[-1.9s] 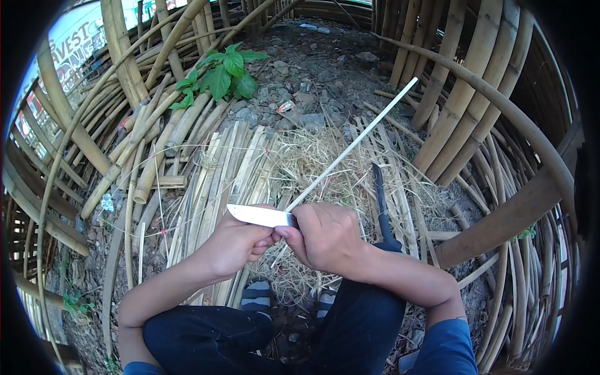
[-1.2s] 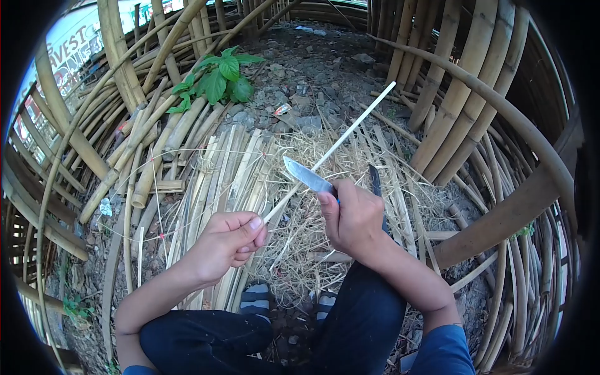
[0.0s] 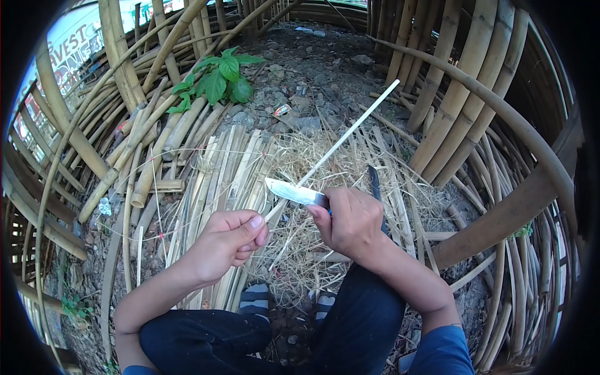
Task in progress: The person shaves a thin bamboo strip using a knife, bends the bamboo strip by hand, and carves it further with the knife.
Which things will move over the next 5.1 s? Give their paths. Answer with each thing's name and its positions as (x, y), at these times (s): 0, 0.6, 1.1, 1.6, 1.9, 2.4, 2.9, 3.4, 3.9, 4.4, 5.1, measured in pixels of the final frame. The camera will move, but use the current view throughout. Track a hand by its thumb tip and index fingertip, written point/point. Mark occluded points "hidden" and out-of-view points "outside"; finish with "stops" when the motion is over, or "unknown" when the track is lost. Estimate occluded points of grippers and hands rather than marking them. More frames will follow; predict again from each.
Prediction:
thin bamboo strip: (274, 213) (258, 221) (267, 224) (267, 226) (267, 227) (254, 231) (243, 235) (230, 235) (253, 235) (252, 204) (213, 192)
knife with blue handle: (314, 198) (359, 161) (327, 183) (330, 186) (333, 186) (352, 173) (363, 165) (389, 156) (386, 156) (423, 168) (430, 176)
left hand: (262, 215)/(260, 244) (244, 226)/(242, 252) (256, 226)/(253, 253) (256, 229)/(254, 256) (253, 231)/(250, 258) (240, 236)/(238, 263) (229, 239)/(228, 263) (213, 242)/(212, 265) (254, 235)/(252, 250) (238, 213)/(234, 210) (192, 202)/(194, 193)
right hand: (307, 206)/(329, 204) (357, 172)/(365, 177) (322, 193)/(338, 195) (325, 193)/(340, 195) (330, 191)/(345, 193) (348, 182)/(361, 186) (364, 170)/(373, 177) (389, 157)/(390, 167) (365, 154)/(360, 160) (417, 155)/(406, 157) (433, 155)/(422, 161)

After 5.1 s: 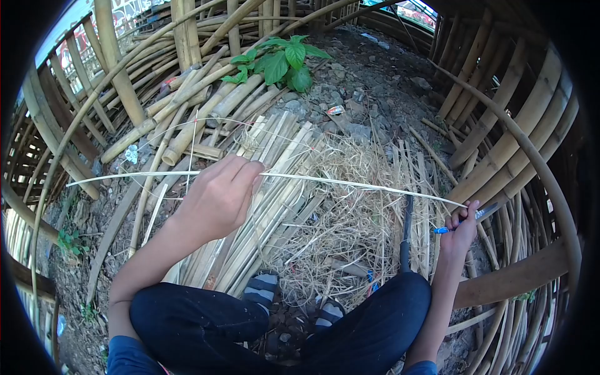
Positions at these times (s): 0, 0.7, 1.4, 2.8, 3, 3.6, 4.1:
thin bamboo strip: (272, 174) (274, 158) (271, 74) (268, 39) (272, 36) (271, 44) (266, 34)
knife with blue handle: (472, 219) (467, 217) (449, 202) (423, 201) (421, 203) (421, 204) (409, 217)
left hand: (253, 179)/(259, 171) (247, 167)/(246, 160) (200, 91)/(196, 81) (224, 48)/(222, 41) (227, 45)/(223, 38) unknown
right hand: (479, 201)/(468, 204) (475, 198)/(466, 199) (443, 187)/(440, 187) (410, 198)/(431, 176) (410, 200)/(432, 177) (408, 205)/(429, 178) (397, 218)/(412, 180)

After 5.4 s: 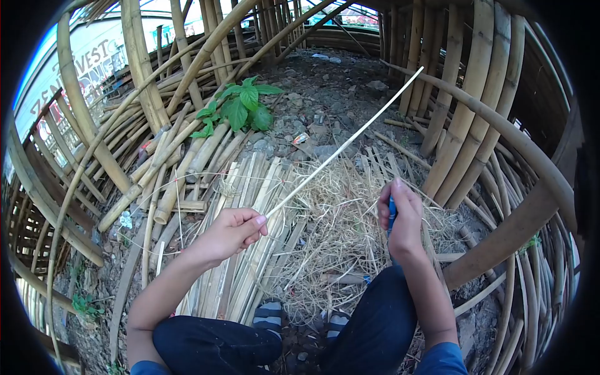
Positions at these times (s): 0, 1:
thin bamboo strip: (274, 211) (314, 238)
knife with blue handle: (393, 199) (306, 245)
left hand: (264, 219)/(265, 234) (289, 251)/(290, 262)
right hand: (396, 180)/(381, 200) (310, 250)/(307, 262)

